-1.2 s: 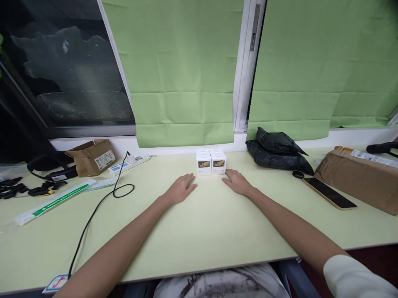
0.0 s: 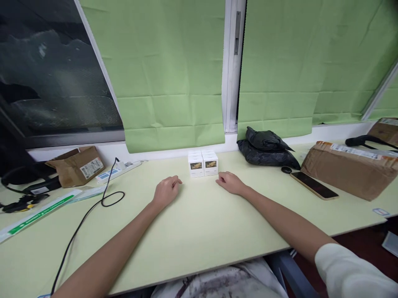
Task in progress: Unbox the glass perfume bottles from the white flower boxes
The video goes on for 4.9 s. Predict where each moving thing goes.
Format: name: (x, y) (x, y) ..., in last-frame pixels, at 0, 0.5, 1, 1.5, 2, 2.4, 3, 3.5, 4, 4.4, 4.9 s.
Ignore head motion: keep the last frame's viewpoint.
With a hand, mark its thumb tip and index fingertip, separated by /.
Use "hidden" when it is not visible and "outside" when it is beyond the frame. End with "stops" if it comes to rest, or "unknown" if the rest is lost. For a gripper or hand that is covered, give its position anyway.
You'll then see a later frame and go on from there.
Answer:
left hand: (174, 184)/(178, 187) (173, 185)/(173, 189) (166, 180)/(170, 182) (167, 183)/(171, 184) (177, 177)/(169, 188) (174, 178)/(168, 190) (170, 183)/(170, 192) (174, 183)/(170, 194) (182, 181)/(182, 188) stops
right hand: (218, 180)/(222, 183) (226, 177)/(223, 181) (224, 170)/(226, 178) (226, 169)/(226, 176) (229, 171)/(226, 172) (231, 171)/(229, 178) (230, 171)/(226, 175) (228, 172)/(225, 176) stops

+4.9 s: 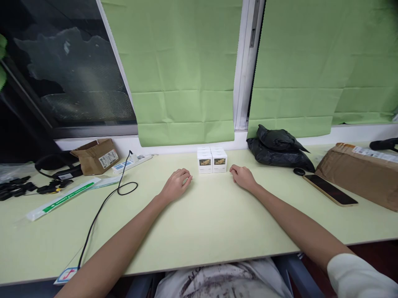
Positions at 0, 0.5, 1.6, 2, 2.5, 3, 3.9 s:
left hand: (190, 178)/(192, 181) (190, 178)/(192, 181) (196, 176)/(200, 172) (201, 172)/(205, 160) (202, 172)/(205, 158) (203, 171)/(206, 158) (204, 168)/(205, 160)

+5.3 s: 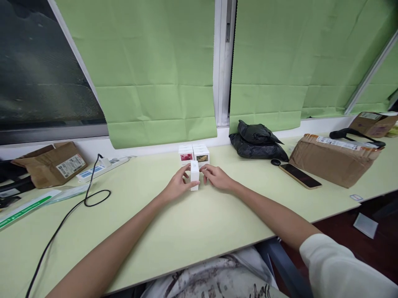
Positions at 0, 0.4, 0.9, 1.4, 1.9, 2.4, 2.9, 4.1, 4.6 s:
white perfume box with yellow flower picture: (195, 175) (196, 174) (196, 175) (198, 174) (195, 173) (191, 171) (195, 175) (196, 179) (189, 183)
left hand: (198, 181)/(193, 164) (198, 184)/(196, 164) (196, 184)/(198, 166) (197, 184)/(197, 165) (198, 183)/(194, 162) (196, 180)/(190, 162) (198, 185)/(196, 164) (199, 188)/(199, 171) (193, 193)/(193, 177)
right hand: (203, 170)/(200, 174) (202, 169)/(201, 173) (203, 173)/(201, 172) (208, 171)/(202, 172) (213, 169)/(204, 165) (204, 171)/(204, 175) (205, 171)/(198, 162) (208, 175)/(211, 179) (215, 177)/(218, 180)

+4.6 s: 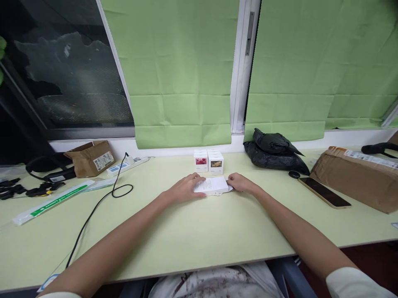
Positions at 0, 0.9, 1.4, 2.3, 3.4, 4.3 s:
white perfume box with yellow flower picture: (203, 186) (186, 167) (195, 174) (196, 173) (193, 171) (197, 175)
left hand: (206, 196)/(207, 181) (188, 173)/(180, 159) (193, 172)/(201, 174) (195, 181)/(200, 171) (193, 175)/(195, 168) (193, 175)/(196, 169)
right hand: (228, 183)/(232, 187) (231, 177)/(234, 181) (209, 190)/(207, 181) (213, 178)/(208, 176) (216, 179)/(210, 173) (214, 177)/(213, 178)

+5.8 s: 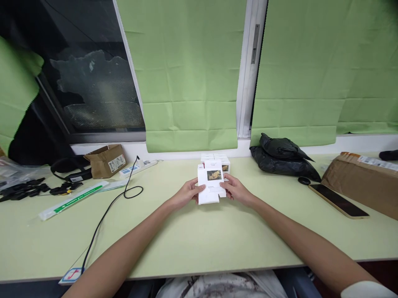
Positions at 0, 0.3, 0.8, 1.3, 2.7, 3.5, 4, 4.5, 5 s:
white perfume box with yellow flower picture: (211, 182) (209, 186) (208, 186) (210, 189) (182, 172) (162, 178) (159, 178) stops
left hand: (206, 186)/(210, 181) (203, 181)/(207, 179) (203, 182)/(206, 181) (204, 182)/(208, 184) (176, 171)/(173, 166) (158, 182)/(155, 179) (157, 179)/(152, 178) (204, 191)/(203, 176) (213, 201)/(214, 192)
right hand: (220, 183)/(217, 181) (218, 186)/(216, 186) (219, 184)/(218, 186) (220, 181)/(218, 183) (228, 178)/(226, 182) (222, 190)/(223, 180) (222, 196)/(221, 182) (218, 197)/(216, 183) (227, 176)/(222, 178)

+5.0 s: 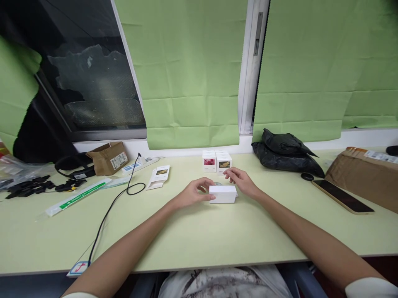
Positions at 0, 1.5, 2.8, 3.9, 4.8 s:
white cardboard insert: (223, 194) (209, 194) (138, 207) (130, 209) (130, 209)
glass perfume bottle: (223, 183) (232, 180) (230, 180) (230, 179) (217, 193)
left hand: (214, 197)/(216, 189) (206, 186)/(207, 182) (139, 199)/(132, 200) (210, 191)/(210, 184) (219, 195)/(213, 194)
right hand: (228, 172)/(224, 175) (231, 187)/(230, 174) (230, 187)/(229, 176) (237, 178)/(239, 178) (217, 186)/(218, 187)

